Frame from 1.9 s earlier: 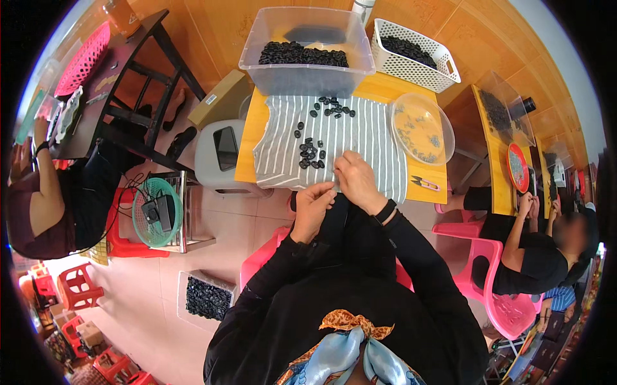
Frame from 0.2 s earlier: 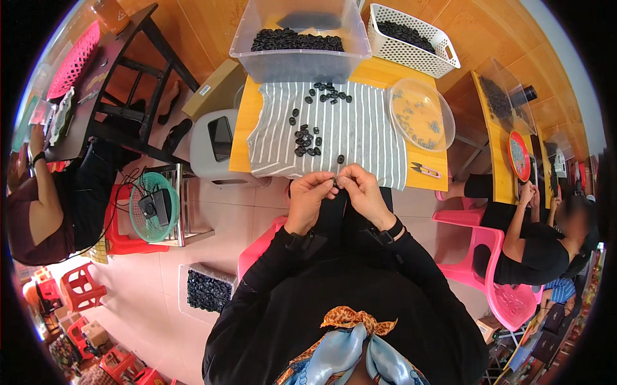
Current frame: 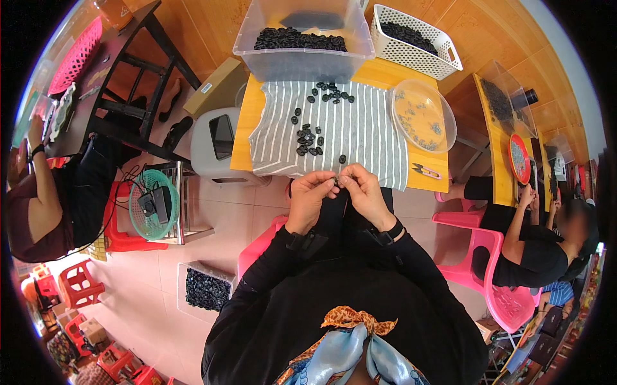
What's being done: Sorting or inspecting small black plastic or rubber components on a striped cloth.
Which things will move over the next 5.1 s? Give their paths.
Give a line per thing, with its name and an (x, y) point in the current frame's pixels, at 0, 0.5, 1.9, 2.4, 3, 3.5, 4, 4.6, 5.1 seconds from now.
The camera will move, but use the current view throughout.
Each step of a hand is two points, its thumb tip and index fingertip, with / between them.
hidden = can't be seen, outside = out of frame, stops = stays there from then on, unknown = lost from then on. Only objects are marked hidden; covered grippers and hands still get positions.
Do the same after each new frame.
black oval plastic cap: (342, 159) (342, 159) (339, 168) (334, 175) (335, 177) (340, 179) (340, 180) (343, 182) hidden
right hand: (343, 178)/(342, 180) (343, 178)/(344, 181) (342, 170)/(339, 166) (339, 177)/(335, 172) (336, 186)/(335, 172) (342, 188)/(338, 175) (346, 187)/(341, 176) (351, 182)/(345, 173) (363, 118)/(357, 112)

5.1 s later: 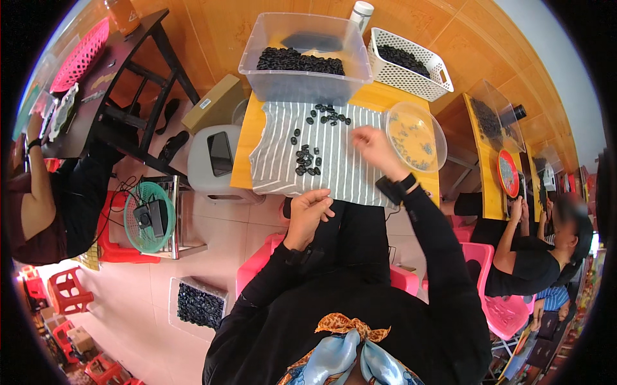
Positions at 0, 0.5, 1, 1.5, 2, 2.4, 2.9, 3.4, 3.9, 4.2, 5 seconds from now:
small black plastic base piece: hidden hidden (318, 152) (333, 205) (329, 199) (324, 197) (329, 199) (330, 200) (328, 197) (313, 188) (313, 187)
left hand: (329, 199)/(330, 192) (329, 200)/(330, 193) (327, 200)/(329, 193) (331, 203)/(334, 197) (326, 201)/(331, 194) (321, 198)/(327, 191) (327, 200)/(329, 191) (326, 200)/(328, 192) (325, 198)/(327, 191) (312, 190)/(311, 180) (310, 191)/(310, 182)
right hand: (358, 140)/(352, 134) (322, 152)/(321, 150) (322, 154)/(323, 149) (338, 205)/(341, 204) (356, 173)/(353, 169) (353, 175)/(354, 172) (333, 194)/(334, 197) (336, 198)/(336, 200) (334, 194)/(334, 198) (326, 171)/(326, 168) (350, 181)/(350, 179)

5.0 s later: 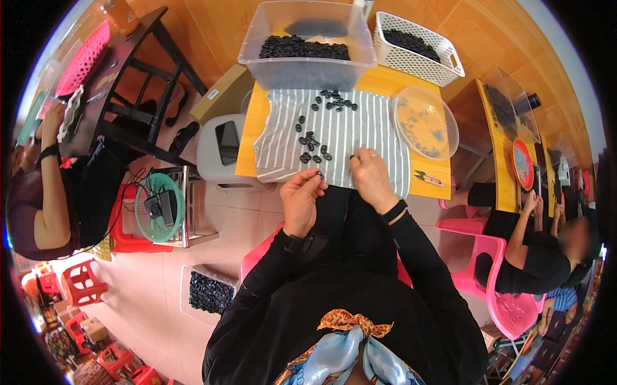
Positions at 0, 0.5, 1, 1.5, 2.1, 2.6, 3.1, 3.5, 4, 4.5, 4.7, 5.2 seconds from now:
small black plastic base piece: (320, 174) (334, 178) (344, 182) (345, 186) hidden hidden hidden hidden hidden hidden hidden hidden
black oval plastic cap: (352, 157) (352, 159) (351, 174) (346, 180) (347, 180) (349, 184) (348, 182) (347, 180) (348, 182) (348, 185) stops
left hand: (316, 178)/(317, 169) (331, 181)/(332, 171) (340, 183)/(343, 174) (339, 184)/(341, 174) (343, 186)/(342, 177) (346, 190)/(345, 181) (344, 187)/(344, 178) (345, 187)/(344, 179) (342, 188)/(342, 178) (342, 189)/(344, 177) (341, 191)/(344, 178) (341, 193)/(342, 183)
right hand: (358, 168)/(358, 166) (357, 162)/(358, 158) (355, 176)/(353, 172) (352, 182)/(349, 179) (351, 181)/(349, 177) (353, 185)/(351, 182) (353, 183)/(351, 178) (352, 182)/(349, 178) (351, 193)/(349, 177) (352, 195)/(350, 179) stops

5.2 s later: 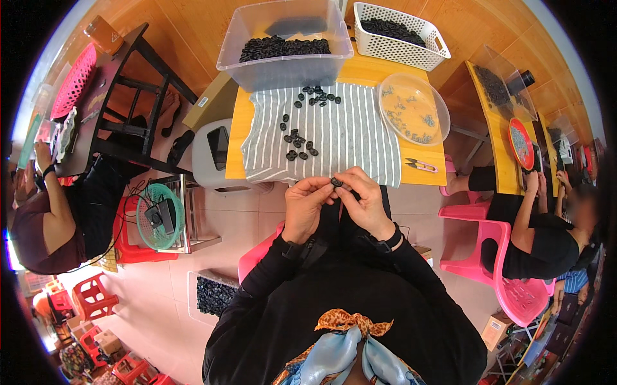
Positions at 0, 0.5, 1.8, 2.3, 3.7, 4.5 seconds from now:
black oval plastic cap: (336, 182) (335, 182) (394, 15) hidden hidden hidden
small black plastic base piece: hidden hidden hidden hidden (330, 156) (341, 188)
left hand: (328, 187)/(329, 178) (331, 190)/(330, 175) (324, 184)/(325, 174) (320, 185)/(320, 177) (277, 202)/(277, 194) (335, 189)/(339, 184)
right hand: (341, 190)/(338, 175) (341, 189)/(336, 174) (386, 48)/(379, 45) (303, 145)/(291, 140) (335, 154)/(333, 155) (348, 185)/(344, 187)

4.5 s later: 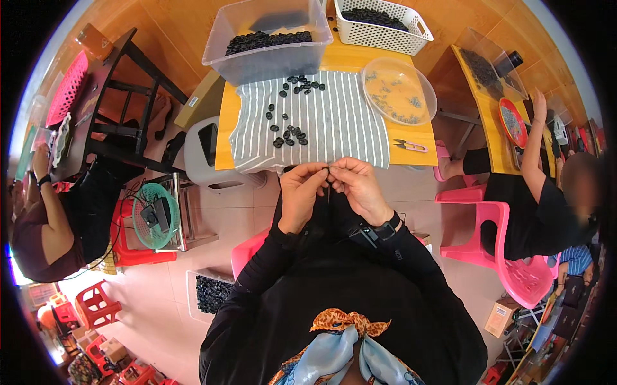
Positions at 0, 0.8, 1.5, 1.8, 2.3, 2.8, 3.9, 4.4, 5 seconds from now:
small black plastic base piece: (329, 170) hidden hidden hidden hidden (314, 153) (331, 167) stops
left hand: (323, 172)/(326, 167) (315, 161)/(315, 156) (336, 149)/(336, 150) (338, 148)/(339, 148) (335, 141)/(335, 146) (308, 149)/(308, 146) (327, 167)/(330, 162) stops
right hand: (335, 167)/(332, 169) (344, 135)/(342, 133) (338, 152)/(339, 150) (345, 147)/(345, 140) (343, 146)/(346, 139) (349, 152)/(347, 151) (336, 161)/(333, 161) (338, 161)/(336, 163) (336, 162)/(337, 167)

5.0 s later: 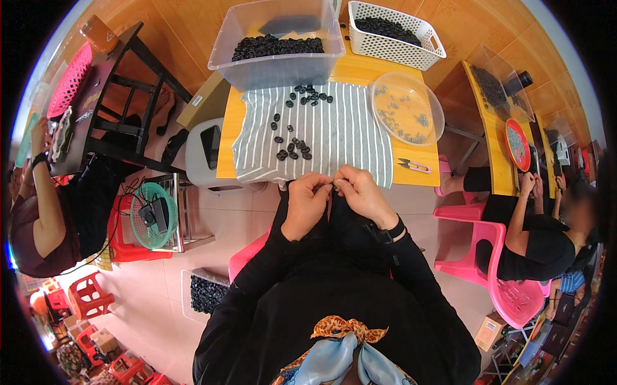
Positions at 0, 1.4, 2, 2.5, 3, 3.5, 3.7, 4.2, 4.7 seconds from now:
small black plastic base piece: (333, 183) (332, 184) (330, 185) (303, 183) (304, 183) (320, 183) (319, 185) stops
black oval plastic cap: hidden (306, 157) (306, 157) (306, 154) (347, 162) (348, 160) (348, 159) (321, 178) (318, 183)
left hand: (328, 186)/(331, 183) (329, 184)/(332, 180) (325, 184)/(327, 180) (300, 182)/(299, 175) (300, 184)/(300, 176) (316, 183)/(316, 175) (316, 185)/(317, 177) stops
right hand: (338, 181)/(340, 185) (336, 179)/(336, 184) (337, 178)/(333, 171) (312, 158)/(316, 156) (351, 159)/(349, 157) (357, 161)/(357, 159) (353, 162)/(354, 158) (328, 176)/(326, 174) (324, 179)/(322, 179)

